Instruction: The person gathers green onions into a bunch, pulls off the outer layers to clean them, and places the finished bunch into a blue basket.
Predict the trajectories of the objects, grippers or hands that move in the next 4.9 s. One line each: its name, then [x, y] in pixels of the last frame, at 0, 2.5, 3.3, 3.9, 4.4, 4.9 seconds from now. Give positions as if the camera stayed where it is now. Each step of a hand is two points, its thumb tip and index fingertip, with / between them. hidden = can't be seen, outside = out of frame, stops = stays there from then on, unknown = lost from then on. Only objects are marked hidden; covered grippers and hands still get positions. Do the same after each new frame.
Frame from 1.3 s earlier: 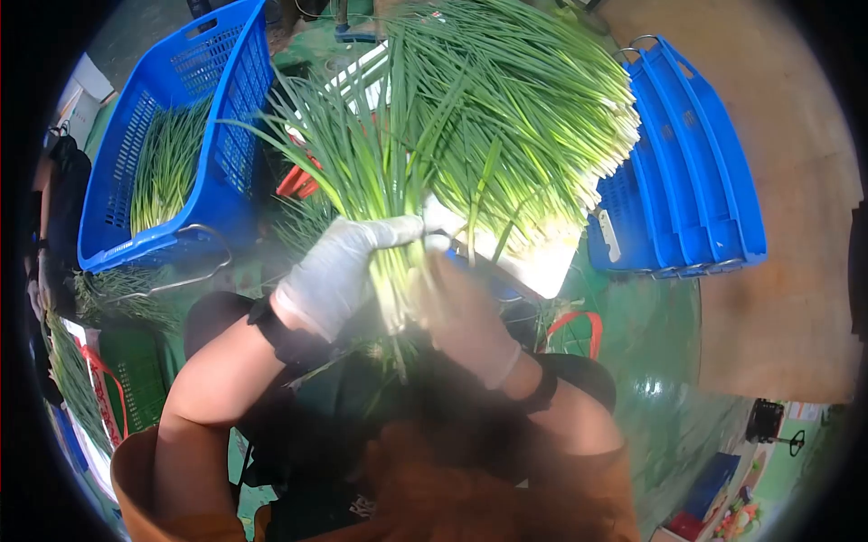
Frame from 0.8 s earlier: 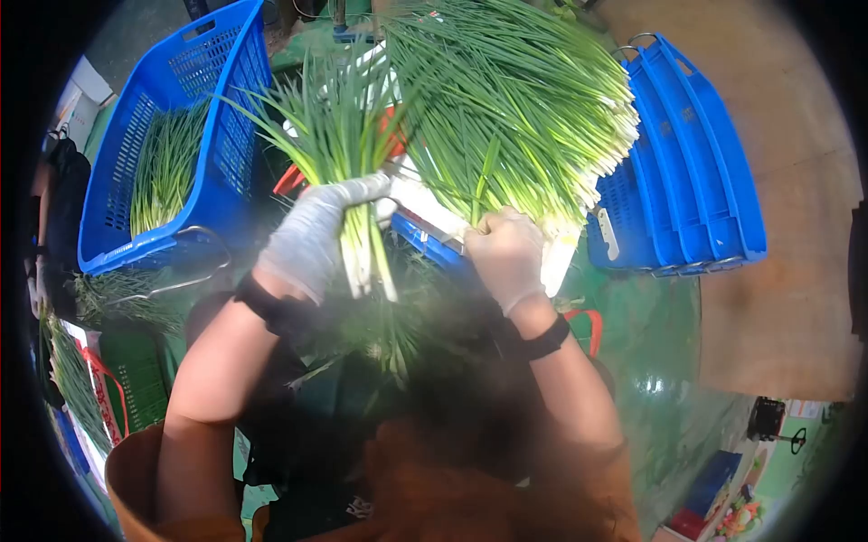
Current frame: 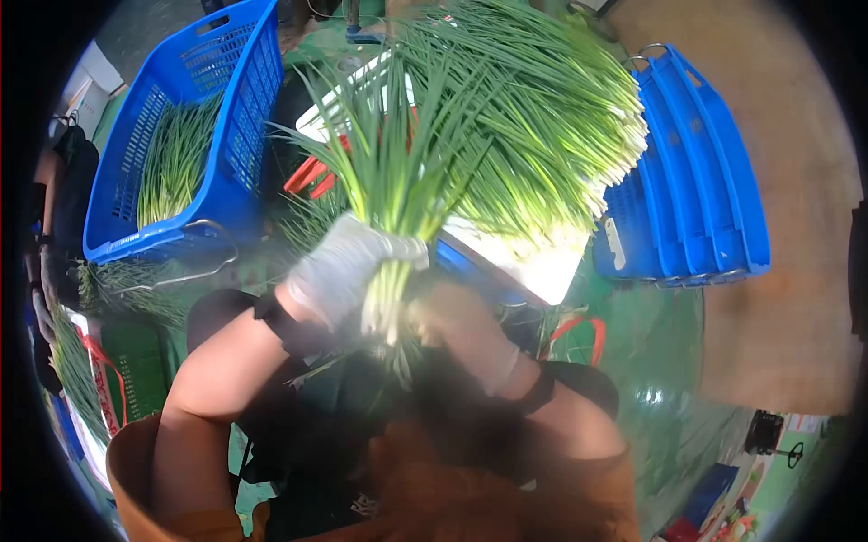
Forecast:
bunch of green onions: [391, 217] [187, 157] hidden hidden hidden hidden
bunch of green onions: hidden hidden hidden [422, 250] [392, 247] [360, 228]
left hand: [426, 246]/[428, 222] [172, 109]/[170, 105] [417, 212]/[432, 216] [405, 227]/[420, 232] [410, 252]/[416, 256] [371, 221]/[384, 221]
right hand: [413, 308]/[423, 324] [537, 204]/[567, 165] [534, 204]/[559, 176] [420, 294]/[431, 308] [420, 306]/[420, 312] [414, 328]/[419, 329]

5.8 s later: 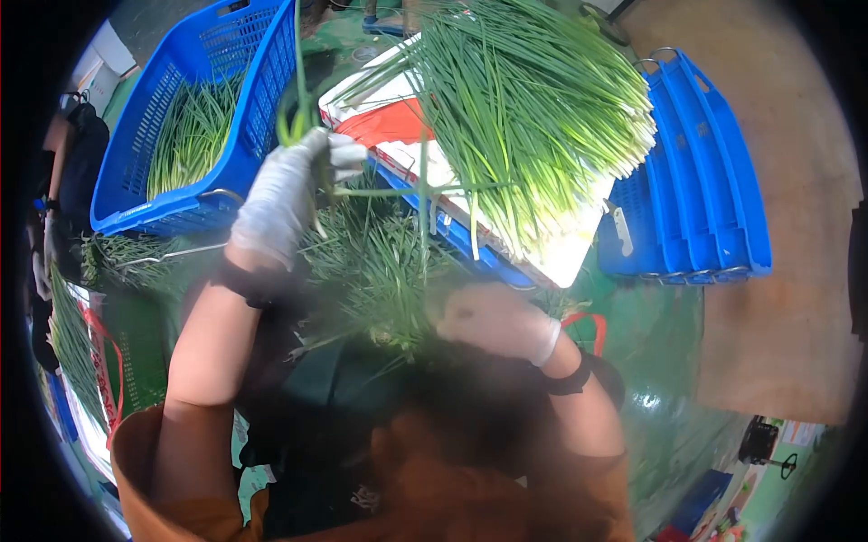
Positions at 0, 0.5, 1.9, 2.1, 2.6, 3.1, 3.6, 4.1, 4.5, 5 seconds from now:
bunch of green onions: [298, 133] [283, 143] [408, 200] [411, 193] [375, 177] [408, 204] [348, 160] [417, 218] [391, 195] [399, 203]
left hand: [328, 127]/[353, 142] [299, 102]/[335, 103] [449, 202]/[454, 205] [452, 192]/[460, 195] [413, 187]/[417, 179] [440, 215]/[447, 218] [378, 161]/[384, 160] [455, 228]/[464, 236] [423, 197]/[432, 200] [431, 214]/[436, 210]
right hand: [448, 320]/[465, 319] [472, 242]/[470, 252] [468, 246]/[470, 238] [487, 243]/[488, 235] [601, 276]/[591, 276] [444, 285]/[461, 299] [439, 296]/[451, 307] [457, 271]/[473, 274] [486, 241]/[500, 241] [450, 272]/[461, 274]

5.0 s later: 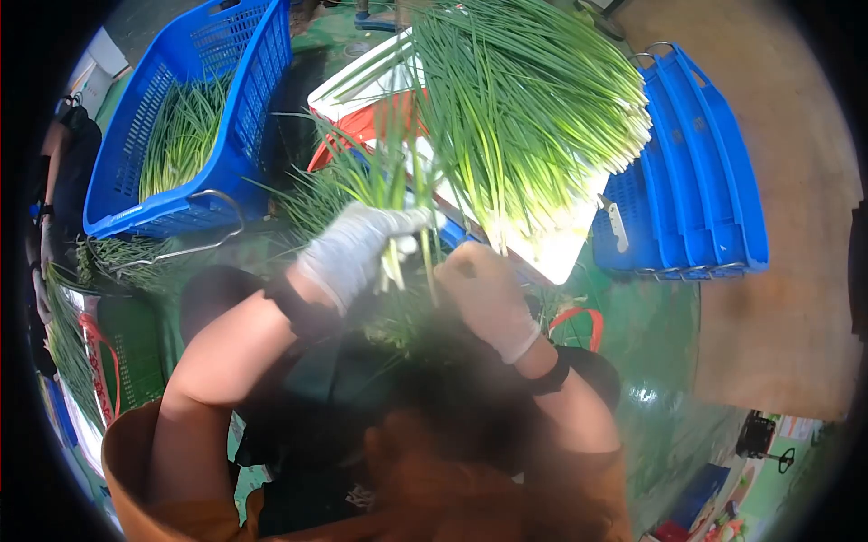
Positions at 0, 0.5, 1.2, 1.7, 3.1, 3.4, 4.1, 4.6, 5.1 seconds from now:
bunch of green onions: [388, 201] [364, 170] [341, 162] [314, 142] [379, 168] [382, 169] [366, 167] [383, 187] [347, 173]
left hand: [420, 211]/[426, 208] [391, 167]/[400, 166] [379, 174]/[395, 171] [341, 131]/[357, 129] [409, 164]/[414, 160] [416, 183]/[424, 184] [398, 171]/[410, 170] [418, 198]/[431, 194] [386, 176]/[392, 176]
right hand: [440, 271]/[452, 273] [481, 228]/[502, 227] [449, 301]/[454, 301] [416, 296]/[430, 294] [486, 226]/[498, 236] [501, 217]/[511, 217] [504, 202]/[531, 149] [539, 212]/[541, 182] [537, 256]/[548, 263]

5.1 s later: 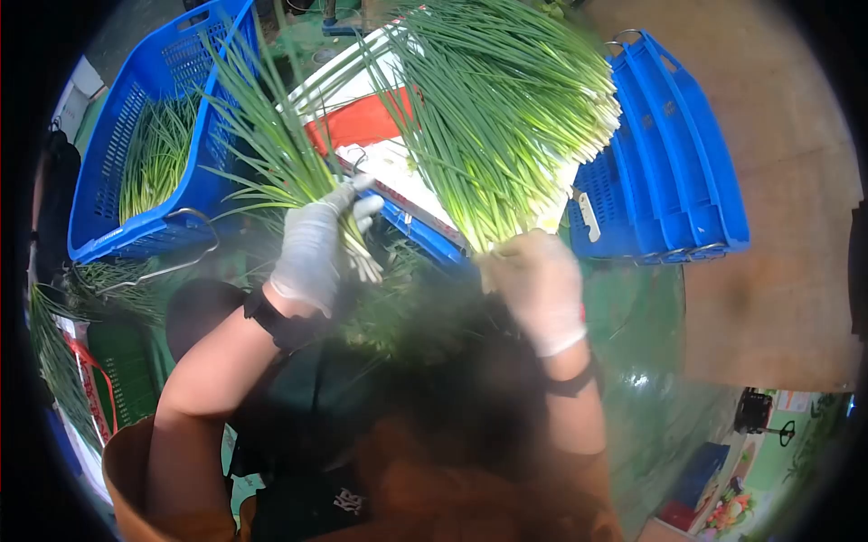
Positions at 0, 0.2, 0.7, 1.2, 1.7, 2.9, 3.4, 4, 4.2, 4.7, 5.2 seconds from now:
bunch of green onions: [312, 183] [350, 207] [358, 221] [372, 218] [299, 155] [382, 219] [345, 174] [366, 203] [384, 209] [367, 202] [363, 195]
left hand: [350, 183]/[356, 182] [388, 215]/[395, 213] [385, 226]/[394, 221] [407, 233]/[417, 237] [332, 157]/[349, 158] [401, 250]/[406, 237] [375, 178]/[386, 174] [394, 221]/[399, 210] [411, 231]/[420, 228] [399, 219]/[399, 211] [397, 225]/[401, 201]
right hand: [504, 251]/[516, 257] [464, 266]/[474, 269] [428, 273]/[438, 270] [422, 272]/[431, 272] [400, 358]/[410, 353] [410, 266]/[414, 274] [498, 243]/[512, 240] [485, 233]/[492, 228] [442, 241]/[435, 244] [411, 314]/[407, 313] [515, 238]/[524, 236]

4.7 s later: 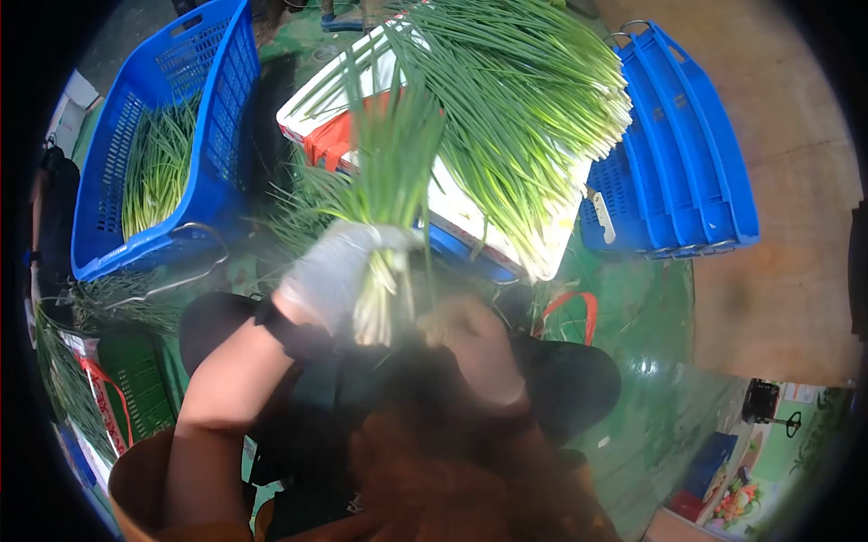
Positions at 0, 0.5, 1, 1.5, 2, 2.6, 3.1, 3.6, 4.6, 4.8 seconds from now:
bunch of green onions: [384, 217] [378, 207] [351, 185] [399, 219] [408, 213] [385, 201] [374, 198] [392, 216] [334, 172] [371, 184]
left hand: [419, 234]/[417, 225] [416, 238]/[417, 211] [398, 204]/[405, 184] [435, 234]/[446, 230] [438, 225]/[446, 217] [413, 219]/[432, 214] [404, 205]/[424, 209] [418, 230]/[427, 220] [364, 168]/[381, 159] [401, 193]/[420, 180]
right hand: [433, 327]/[428, 325] [532, 242]/[541, 240] [506, 247]/[498, 264] [456, 276]/[461, 275] [447, 265]/[454, 268] [465, 292]/[476, 262] [455, 360]/[464, 359] [429, 285]/[431, 276] [445, 365]/[450, 353] [450, 319]/[458, 273]

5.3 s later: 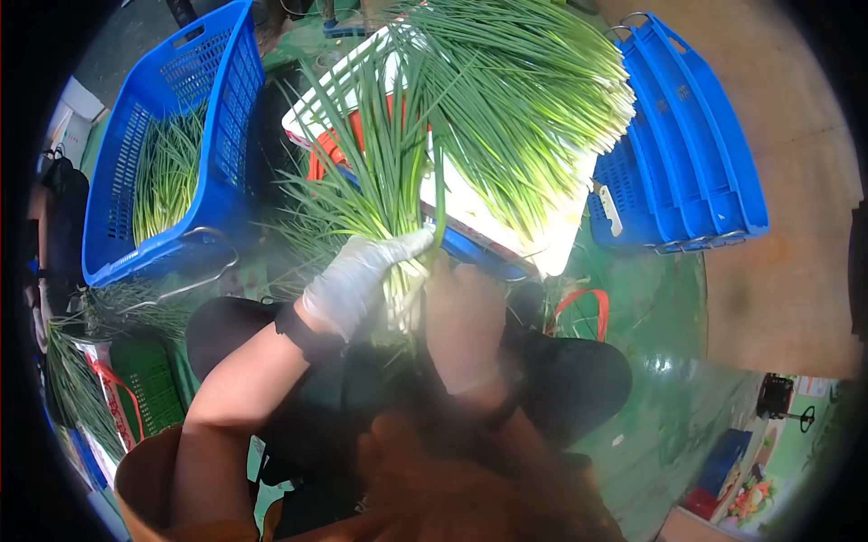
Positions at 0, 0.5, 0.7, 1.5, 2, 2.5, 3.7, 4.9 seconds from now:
bunch of green onions: [393, 220] [399, 233] [408, 243] [404, 246] [401, 245] [408, 243] [401, 247] [417, 251]
left hand: [420, 235]/[431, 225] [421, 267]/[432, 232] [427, 284]/[435, 250] [412, 290]/[435, 267] [413, 285]/[444, 249] [424, 294]/[433, 263] [416, 282]/[446, 260] [430, 302]/[446, 281]
right hand: [441, 285]/[446, 262] [434, 264]/[445, 244] [425, 262]/[441, 235] [446, 257]/[459, 257] [440, 282]/[453, 279] [435, 270]/[437, 256] [538, 197]/[532, 202] [452, 295]/[457, 282]

